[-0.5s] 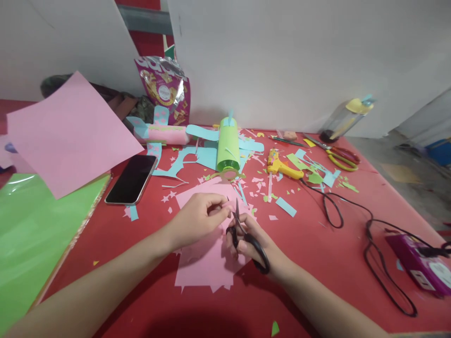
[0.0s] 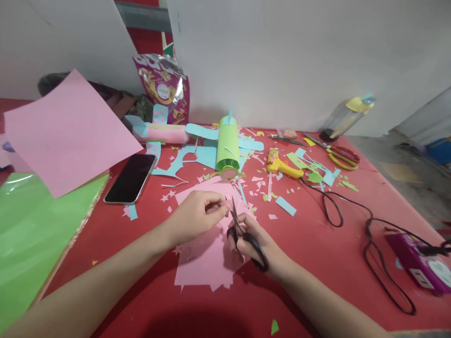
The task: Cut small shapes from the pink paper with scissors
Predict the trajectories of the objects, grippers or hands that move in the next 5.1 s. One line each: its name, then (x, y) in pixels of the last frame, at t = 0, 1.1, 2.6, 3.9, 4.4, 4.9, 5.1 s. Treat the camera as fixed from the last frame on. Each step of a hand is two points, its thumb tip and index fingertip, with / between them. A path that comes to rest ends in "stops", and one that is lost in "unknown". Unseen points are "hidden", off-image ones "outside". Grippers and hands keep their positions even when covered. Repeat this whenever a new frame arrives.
left hand: (228, 205)/(220, 219) (229, 207)/(221, 223) (235, 207)/(230, 226) (234, 208)/(224, 228) (234, 208)/(227, 228) (233, 209)/(225, 227) (232, 209)/(223, 226)

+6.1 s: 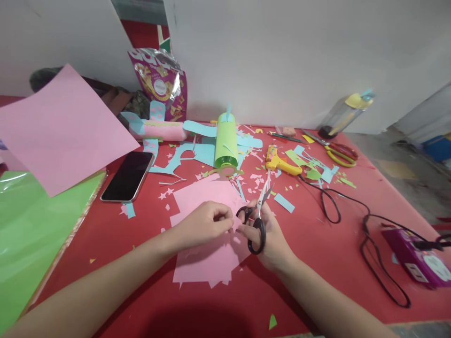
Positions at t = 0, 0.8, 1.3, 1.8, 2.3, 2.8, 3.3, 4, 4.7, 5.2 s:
black-handled scissors: (256, 214) (257, 213) (239, 225) (236, 228) (236, 229) (235, 229) (235, 227) (248, 217) (250, 218) (253, 217)
small pink paper piece: (236, 223) (238, 220) (221, 191) (226, 200) (226, 201) (224, 202) (221, 201) (232, 226) stops
left hand: (231, 221)/(224, 231) (238, 220)/(229, 233) (223, 194)/(216, 205) (224, 200)/(216, 213) (225, 202)/(218, 216) (223, 202)/(210, 215) (222, 200)/(214, 213) (232, 230)/(218, 241) (228, 226)/(221, 236) (228, 226)/(226, 235)
right hand: (238, 227)/(250, 210) (238, 225)/(252, 210) (230, 235)/(235, 222) (232, 242)/(231, 223) (234, 242)/(231, 224) (233, 238)/(231, 227) (235, 235)/(232, 222) (231, 232)/(242, 214) (233, 229)/(246, 214) (235, 225)/(249, 211)

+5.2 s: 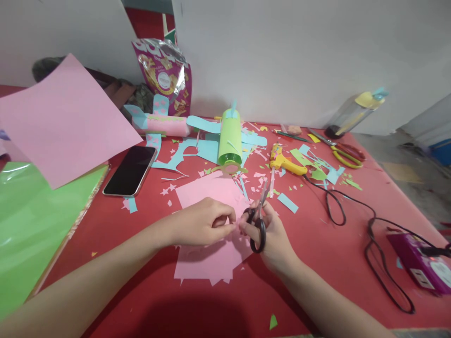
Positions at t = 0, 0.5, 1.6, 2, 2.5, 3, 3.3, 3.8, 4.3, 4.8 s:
small pink paper piece: (237, 226) (236, 225) (239, 219) (240, 218) stops
left hand: (231, 225)/(229, 233) (225, 225)/(226, 236) (235, 217)/(228, 230) (237, 217)/(231, 230) (238, 216)/(235, 228) (238, 217)/(233, 230) (244, 218)/(230, 234) (237, 217)/(235, 231) (244, 218)/(236, 233) (247, 218)/(236, 232)

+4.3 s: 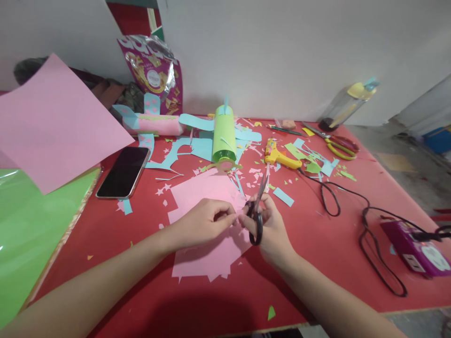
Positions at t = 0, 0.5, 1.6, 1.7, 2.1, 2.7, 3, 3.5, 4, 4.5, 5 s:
black-handled scissors: (255, 210) (255, 210) (237, 223) stops
small pink paper piece: (237, 215) (239, 213) (224, 192) (225, 193) stops
left hand: (239, 214)/(232, 229) (242, 214)/(232, 228) (220, 194)/(216, 207) (221, 196)/(216, 209) (221, 197)/(214, 211) (222, 196)/(218, 211) (223, 197)/(216, 212) (221, 197)/(215, 210) (223, 197)/(213, 211) stops
right hand: (238, 217)/(252, 203) (237, 217)/(251, 203) (233, 230)/(227, 216) stops

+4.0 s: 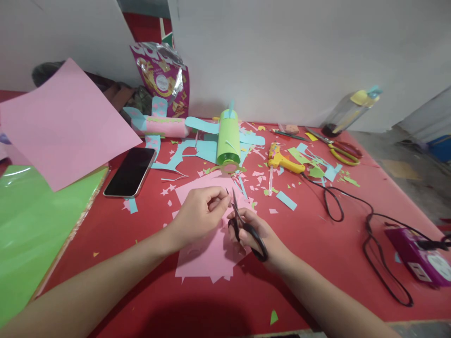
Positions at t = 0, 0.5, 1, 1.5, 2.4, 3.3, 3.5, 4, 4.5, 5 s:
black-handled scissors: (240, 223) (240, 223) (240, 224) (240, 224) (246, 215) (258, 212) (259, 213) (240, 218) stops
small pink paper piece: (231, 197) (231, 197) (232, 198) (231, 198) (231, 202) (241, 215) (241, 216) (224, 192) (226, 196) (226, 197)
left hand: (228, 198)/(218, 212) (227, 198)/(219, 212) (229, 199)/(218, 214) (230, 200)/(220, 214) (229, 201)/(227, 212) (237, 218)/(230, 231) (238, 220)/(232, 232) (225, 190)/(223, 202) (227, 196)/(221, 208) (226, 195)/(220, 207)
right hand: (239, 230)/(232, 221) (237, 233)/(232, 222) (238, 231)/(231, 221) (238, 230)/(232, 221) (239, 220)/(240, 210) (241, 220)/(253, 204) (242, 219)/(253, 204) (232, 232)/(233, 208) (245, 234)/(231, 211) (243, 234)/(231, 211)

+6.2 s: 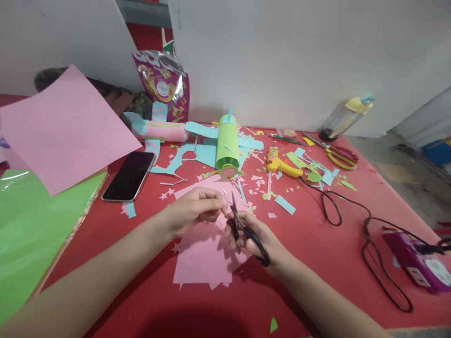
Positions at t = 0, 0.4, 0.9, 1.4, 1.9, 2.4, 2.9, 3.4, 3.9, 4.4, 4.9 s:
black-handled scissors: (240, 226) (239, 227) (239, 227) (240, 225) (240, 224) (240, 225) (240, 227) (240, 226) (239, 226) (244, 218) (253, 220)
small pink paper piece: (226, 206) (228, 207) (229, 209) (232, 208) (232, 208) (233, 208) (234, 210) (233, 209) (232, 208) (233, 208) (238, 227)
left hand: (228, 204)/(221, 214) (229, 207)/(224, 218) (230, 209)/(227, 222) (230, 208)/(230, 221) (232, 208)/(232, 222) (235, 207)/(230, 225) (235, 208)/(229, 227) (236, 207)/(228, 228) (233, 207)/(228, 226) (233, 209)/(225, 225) (236, 231)/(227, 243)
right hand: (249, 244)/(231, 218) (249, 244)/(230, 219) (247, 242)/(228, 219) (246, 236)/(229, 219) (245, 236)/(229, 218) (244, 236)/(230, 220) (241, 236)/(231, 224) (240, 235)/(231, 224) (238, 235)/(231, 221) (242, 226)/(238, 213) (236, 232)/(244, 211)

